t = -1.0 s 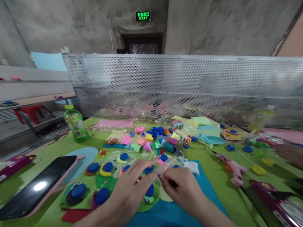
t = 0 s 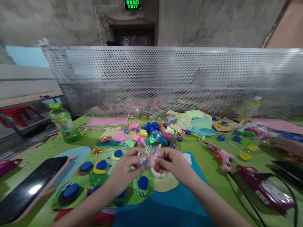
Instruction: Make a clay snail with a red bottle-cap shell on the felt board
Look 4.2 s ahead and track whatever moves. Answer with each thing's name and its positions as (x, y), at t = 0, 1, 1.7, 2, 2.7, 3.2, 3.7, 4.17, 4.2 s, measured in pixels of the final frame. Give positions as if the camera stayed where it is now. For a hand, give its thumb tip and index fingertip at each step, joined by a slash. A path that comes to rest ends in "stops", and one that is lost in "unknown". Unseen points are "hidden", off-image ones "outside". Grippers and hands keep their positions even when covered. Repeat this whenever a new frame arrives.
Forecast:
small clear plastic bag: (149, 159) (146, 158) (147, 170) (145, 173) (150, 180) (145, 179) (147, 171) (152, 178) (153, 178)
small piece of pale pink clay: (151, 158) (146, 159) (150, 169) (147, 169) (149, 173) (144, 176) (149, 166) (150, 176) (150, 176)
left hand: (148, 165)/(152, 165) (139, 160)/(145, 156) (146, 174)/(154, 168) (145, 172)/(151, 170) (147, 181)/(150, 171) (146, 175)/(148, 176) (139, 167)/(147, 170) (144, 172)/(149, 176) (143, 172)/(148, 175)
right hand: (152, 160)/(159, 163) (152, 159)/(156, 166) (156, 173)/(151, 178) (153, 176)/(146, 163) (146, 174)/(151, 176) (145, 175)/(150, 175) (146, 169)/(151, 168) (146, 179)/(148, 180) (147, 178)/(149, 178)

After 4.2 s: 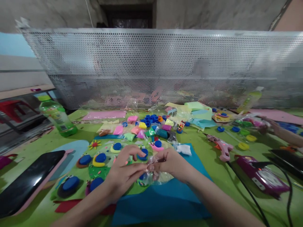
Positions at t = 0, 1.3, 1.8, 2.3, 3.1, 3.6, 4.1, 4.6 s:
small clear plastic bag: (152, 170) (199, 124) (190, 127) hidden hidden hidden hidden hidden
small piece of pale pink clay: (150, 168) (138, 153) (136, 158) (144, 158) (144, 156) (140, 150) (134, 155) (138, 152)
left hand: (142, 164)/(148, 168) (140, 152)/(141, 154) (139, 151)/(137, 162) (145, 158)/(145, 161) (148, 160)/(146, 168) (140, 150)/(143, 152) (135, 152)/(130, 159) (141, 156)/(142, 146)
right hand: (147, 170)/(149, 170) (196, 119)/(195, 120) (191, 123)/(190, 123) (217, 112)/(214, 111) (149, 162)/(144, 158) (157, 150)/(149, 144) (157, 148)/(163, 154) (160, 142)/(153, 142)

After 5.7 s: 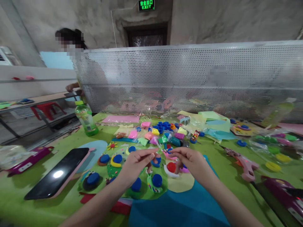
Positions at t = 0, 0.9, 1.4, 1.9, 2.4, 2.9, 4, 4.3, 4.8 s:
left hand: (156, 155)/(159, 151) (156, 156)/(160, 161) (156, 157)/(160, 152) (156, 159)/(157, 159) (155, 158)/(157, 156) (157, 160)/(157, 158) (165, 158)/(170, 157) (164, 158)/(169, 153) (160, 159)/(168, 153)
right hand: (174, 153)/(169, 155) (173, 155)/(174, 164) (174, 154)/(174, 157) (173, 155)/(172, 158) (172, 159)/(175, 160) (173, 157)/(176, 160) (178, 152)/(174, 155) (180, 153)/(176, 155) (181, 154)/(176, 156)

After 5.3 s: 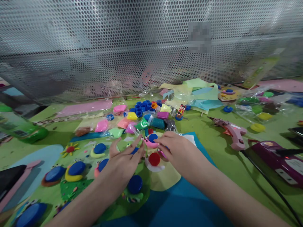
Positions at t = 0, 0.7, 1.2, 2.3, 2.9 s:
right hand: (163, 145)/(157, 149) (163, 146)/(157, 145) (151, 155)/(154, 159) (160, 140)/(172, 153) (160, 141)/(170, 154)

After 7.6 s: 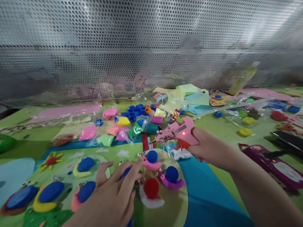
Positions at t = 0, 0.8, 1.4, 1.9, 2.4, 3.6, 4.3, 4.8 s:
pink hot glue gun with glue stick: (181, 132) (178, 150) (170, 158) (168, 160) (169, 160) (170, 162) (178, 157) (173, 156)
left hand: (131, 192)/(148, 166) (131, 193)/(145, 161) (126, 192)/(141, 160) (123, 196)/(142, 164) (126, 196)/(144, 162) (199, 135)/(187, 117) (208, 130)/(209, 139) (203, 130)/(205, 140)
right hand: (191, 150)/(192, 145) (180, 158)/(196, 166) (176, 168)/(184, 174) (175, 170)/(179, 177) (172, 167)/(179, 175) (179, 169)/(182, 172) (176, 166)/(182, 167) (174, 165)/(172, 161)

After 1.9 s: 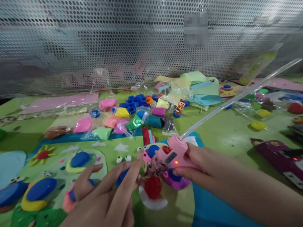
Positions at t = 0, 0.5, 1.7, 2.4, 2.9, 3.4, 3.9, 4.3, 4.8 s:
pink hot glue gun with glue stick: (172, 156) (173, 157) (175, 161) (187, 156) (181, 155) (175, 156) (173, 157) (173, 157) (171, 154)
left hand: (119, 198)/(142, 163) (123, 197)/(143, 160) (225, 130)/(201, 106) (239, 123)/(236, 135) (227, 123)/(227, 137) (212, 125)/(209, 135) (207, 128)/(206, 140) (213, 127)/(204, 139) (155, 126)/(153, 83)
right hand: (181, 169)/(184, 177) (178, 166)/(185, 174) (186, 168)/(190, 172) (184, 167)/(190, 167) (181, 165)/(177, 158) (176, 164)/(174, 159) (175, 167)/(174, 162) (175, 167)/(174, 163) (175, 165)/(179, 165)

